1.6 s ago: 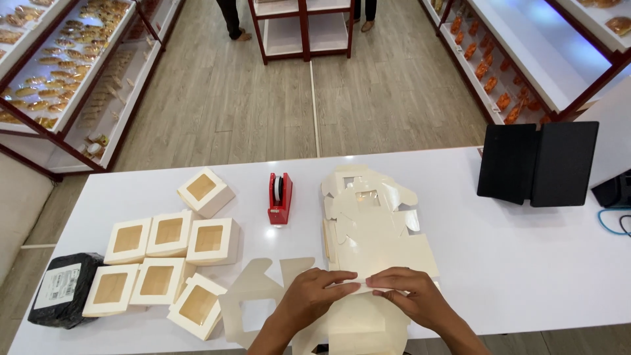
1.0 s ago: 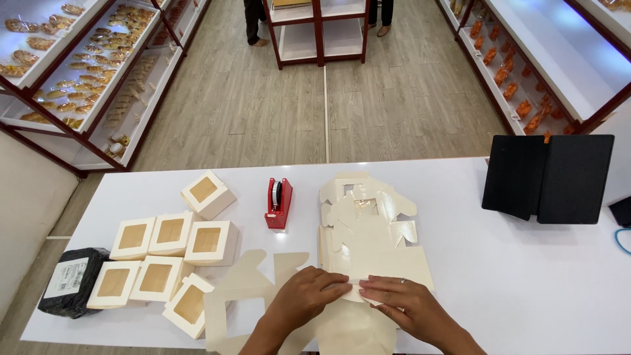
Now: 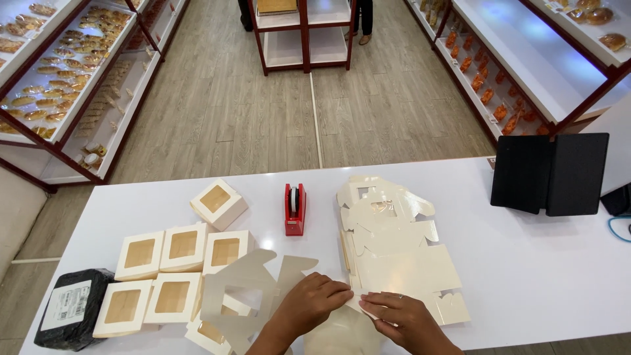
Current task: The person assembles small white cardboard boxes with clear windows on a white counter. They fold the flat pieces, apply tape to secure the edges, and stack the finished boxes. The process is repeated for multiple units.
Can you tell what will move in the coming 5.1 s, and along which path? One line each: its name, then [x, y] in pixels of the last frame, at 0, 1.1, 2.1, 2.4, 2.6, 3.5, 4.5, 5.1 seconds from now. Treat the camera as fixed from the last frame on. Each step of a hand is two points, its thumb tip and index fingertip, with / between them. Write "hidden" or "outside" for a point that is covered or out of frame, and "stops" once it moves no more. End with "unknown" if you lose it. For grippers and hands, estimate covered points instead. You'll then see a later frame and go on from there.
white cardboard box blank with window: [301, 316] [314, 317] [399, 324] [393, 317] [373, 314] [298, 316] [403, 311] [414, 323]
left hand: [329, 289]/[348, 293] [348, 295]/[368, 300] [445, 293]/[469, 293] [436, 295]/[460, 296] [435, 293]/[443, 294] [332, 301]/[336, 298] [440, 283]/[447, 288] [449, 284]/[459, 292]
right hand: [374, 316]/[361, 305] [392, 311]/[377, 301] [493, 307]/[479, 293] [483, 305]/[470, 296] [468, 293]/[451, 285] [357, 318]/[343, 304] [511, 289]/[480, 283] [496, 298]/[484, 287]

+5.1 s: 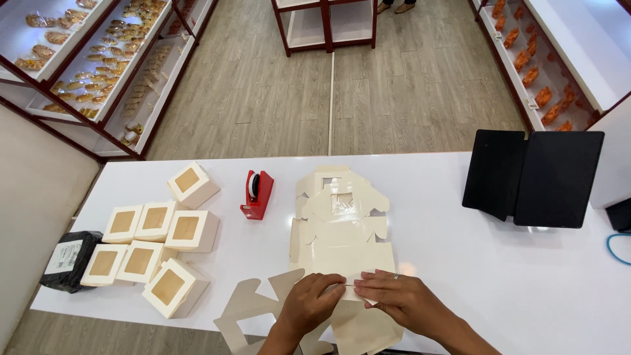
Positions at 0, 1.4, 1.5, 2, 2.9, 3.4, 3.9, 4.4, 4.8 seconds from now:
white cardboard box blank with window: [314, 314] [223, 279] [226, 264] [316, 237] [328, 251] [324, 249] [304, 246] [301, 257] [288, 254]
left hand: [331, 282]/[336, 291] [245, 271]/[245, 271] [247, 275]/[244, 277] [245, 277]/[252, 270] [304, 287]/[301, 286] [304, 295]/[302, 288] [269, 304]/[282, 283] [266, 308]/[276, 290] [251, 304]/[264, 296]
right hand: [368, 302]/[355, 289] [237, 285]/[245, 267] [239, 298]/[249, 263] [333, 281]/[341, 273] [342, 288]/[353, 272] [344, 291]/[348, 280] [315, 296]/[320, 285] [308, 304]/[316, 294] [296, 303]/[302, 295]

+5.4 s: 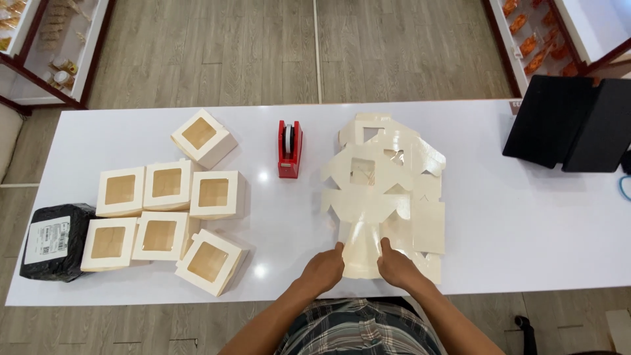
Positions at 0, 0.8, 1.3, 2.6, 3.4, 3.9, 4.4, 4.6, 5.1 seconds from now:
white cardboard box blank with window: [363, 211] [377, 213] [379, 211] [380, 234] [379, 249] [377, 237] stops
left hand: [336, 265]/[336, 249] [357, 271]/[352, 254] [365, 230]/[340, 225] [365, 255]/[366, 255] [378, 269]/[371, 262] [370, 261]/[367, 243] [365, 257]/[360, 231] [367, 257]/[360, 229] [372, 264]/[363, 239]
right hand: [384, 259]/[383, 251] [402, 262]/[401, 251] [406, 222]/[423, 218] [390, 288]/[378, 249] [383, 272]/[383, 251] [377, 266]/[388, 240] [375, 263]/[391, 239] [393, 292]/[395, 251] [407, 299]/[402, 277]

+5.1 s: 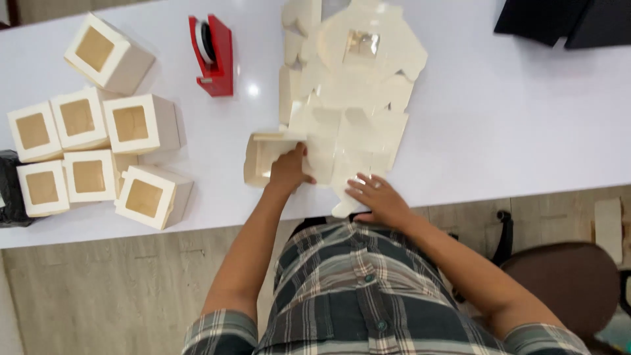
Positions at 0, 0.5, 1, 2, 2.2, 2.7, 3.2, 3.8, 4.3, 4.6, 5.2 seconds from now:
white cardboard box blank with window: [317, 156] [326, 156] [324, 160] [316, 166] [315, 168] [315, 166] [336, 155] [350, 152] [301, 143] [309, 147] [319, 147]
left hand: [314, 183]/[305, 157] [323, 190]/[312, 163] [321, 191]/[309, 161] [310, 192]/[299, 164] [310, 192]/[300, 164] [311, 188]/[305, 171] [316, 168]/[342, 156] [351, 222]/[360, 186] [259, 197]/[251, 200] [272, 199]/[274, 203] [281, 209]/[284, 205]
right hand: [354, 214]/[349, 193] [362, 195]/[354, 179] [364, 195]/[358, 189] [342, 193]/[372, 159] [340, 192]/[371, 159] [358, 197]/[372, 161] [365, 210]/[383, 213] [347, 195]/[358, 207] [306, 205]/[287, 193] [308, 210]/[301, 196] [310, 214]/[308, 206]

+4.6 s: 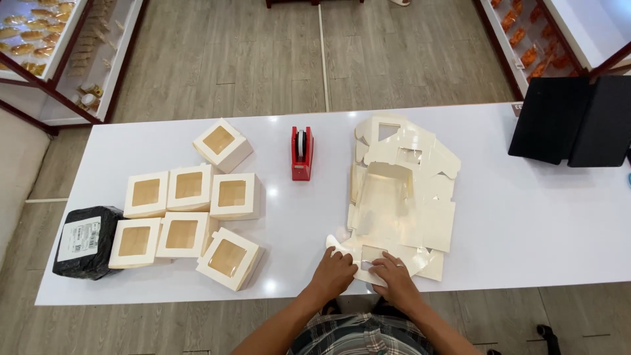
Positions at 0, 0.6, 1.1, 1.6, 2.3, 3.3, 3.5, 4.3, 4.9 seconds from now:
white cardboard box blank with window: [380, 227] [387, 227] [387, 222] [377, 217] [388, 209] [371, 222] [373, 233] [399, 229] [393, 242]
left hand: [345, 271]/[346, 276] [350, 284]/[353, 280] [359, 277]/[358, 270] [347, 269]/[349, 263] [344, 253]/[350, 242] [351, 272]/[348, 266] [339, 269]/[337, 268] [374, 278]/[380, 270] [353, 270]/[351, 270]
right hand: [374, 287]/[369, 272] [377, 291]/[375, 282] [380, 284]/[381, 277] [383, 276]/[393, 273] [409, 278]/[396, 260] [381, 261]/[366, 255] [375, 261]/[358, 251] [400, 276]/[393, 271] [372, 270]/[370, 266]

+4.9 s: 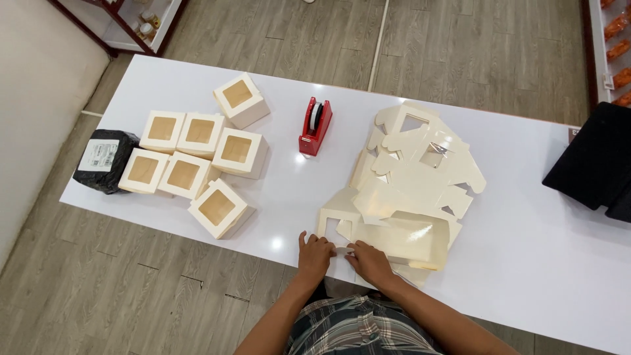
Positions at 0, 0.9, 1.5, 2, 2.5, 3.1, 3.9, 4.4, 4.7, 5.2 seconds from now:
white cardboard box blank with window: [380, 237] [380, 237] [382, 238] [387, 252] [384, 251] [314, 226] [319, 216] [314, 217] stops
left hand: [332, 251]/[331, 251] [326, 245]/[334, 228] [332, 248]/[331, 234] [347, 267]/[348, 249] [372, 291]/[366, 276] [300, 242]/[299, 242] [297, 244]/[300, 240] [301, 234]/[297, 233] [300, 235]/[296, 232] [304, 239]/[295, 215]
right hand: [349, 257]/[349, 254] [343, 247]/[356, 246] [357, 276]/[358, 257] [387, 291]/[372, 273] [383, 280]/[368, 268] [322, 251]/[321, 243] [322, 245]/[316, 242] [312, 262]/[310, 240] stops

